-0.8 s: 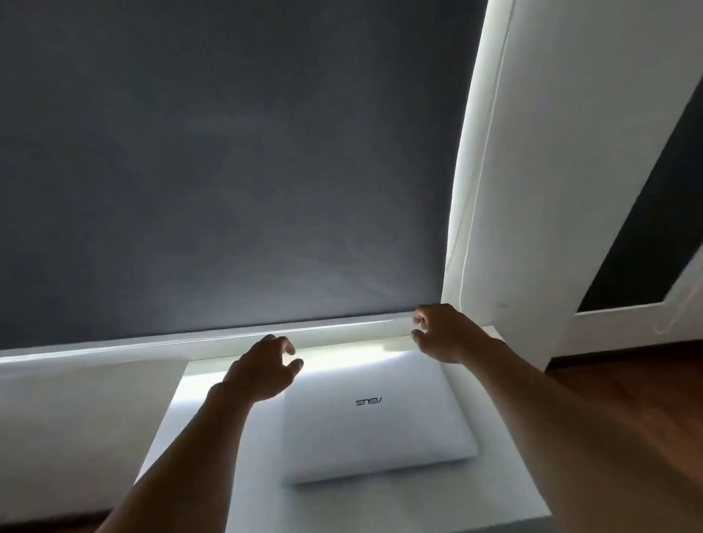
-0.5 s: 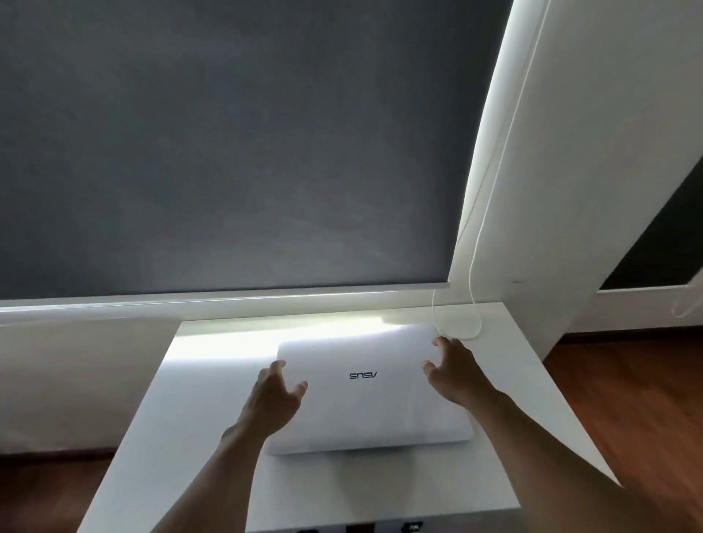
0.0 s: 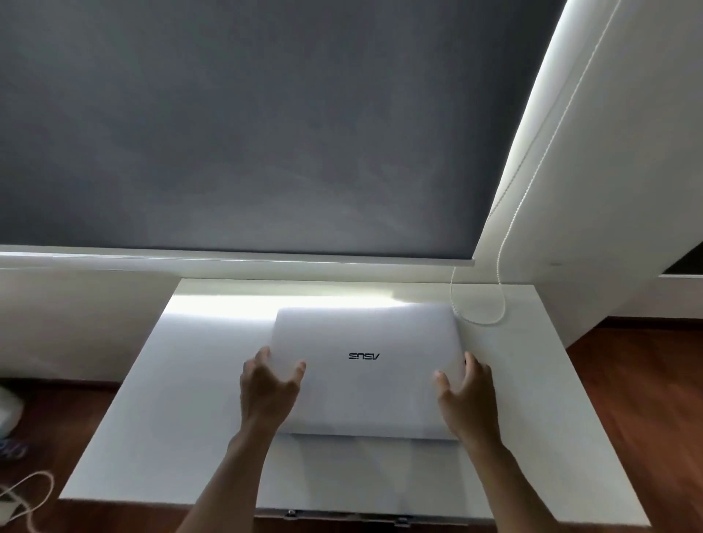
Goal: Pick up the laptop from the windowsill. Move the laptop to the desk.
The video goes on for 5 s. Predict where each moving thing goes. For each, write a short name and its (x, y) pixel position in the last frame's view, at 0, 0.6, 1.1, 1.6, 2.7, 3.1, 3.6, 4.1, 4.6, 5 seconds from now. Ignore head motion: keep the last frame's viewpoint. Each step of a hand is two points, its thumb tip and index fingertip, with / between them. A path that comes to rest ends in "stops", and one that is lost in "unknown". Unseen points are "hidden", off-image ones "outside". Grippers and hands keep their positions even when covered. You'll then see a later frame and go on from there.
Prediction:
white ASUS laptop: (365, 368) (369, 371) (378, 377) (378, 388) hidden hidden hidden hidden hidden hidden
left hand: (303, 363)/(272, 353) (318, 369)/(288, 337) (324, 381)/(301, 351) (324, 391)/(297, 364) unknown
right hand: (439, 376)/(467, 359) (437, 361)/(453, 330) (441, 369)/(449, 330) (442, 374)/(447, 336) outside unknown

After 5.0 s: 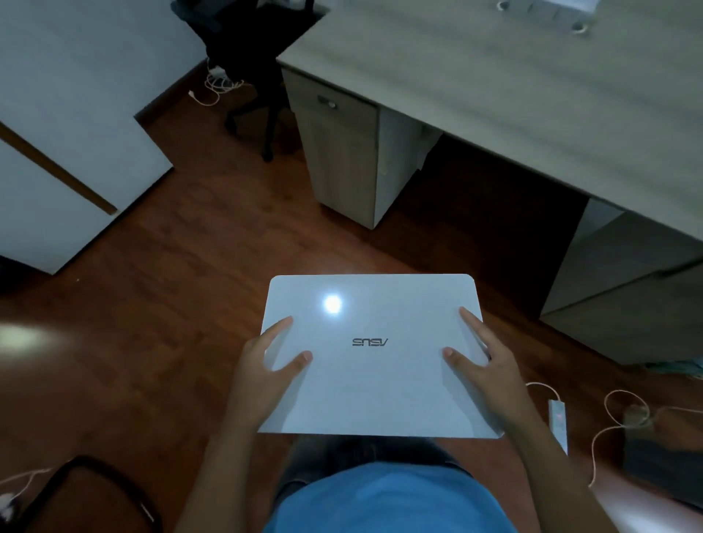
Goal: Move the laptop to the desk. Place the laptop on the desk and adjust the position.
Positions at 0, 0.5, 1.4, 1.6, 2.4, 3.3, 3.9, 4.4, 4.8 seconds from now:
white ASUS laptop: (373, 352) (372, 187) (493, 82) (502, 71) (510, 62) (508, 66) (506, 69) (508, 62) (506, 70)
left hand: (307, 350)/(287, 315) (323, 176)/(315, 154) (457, 66)/(452, 52) (467, 55)/(461, 43) (478, 46)/(473, 36) (477, 52)/(467, 44) (478, 59)/(466, 46) (478, 74)/(465, 50) (469, 88)/(466, 56)
right hand: (447, 349)/(462, 311) (428, 197)/(449, 177) (540, 96)/(561, 85) (549, 87)/(568, 78) (550, 77)/(569, 72) (548, 78)/(570, 77) (541, 84)/(568, 87) (511, 108)/(561, 92) (514, 113)/(557, 96)

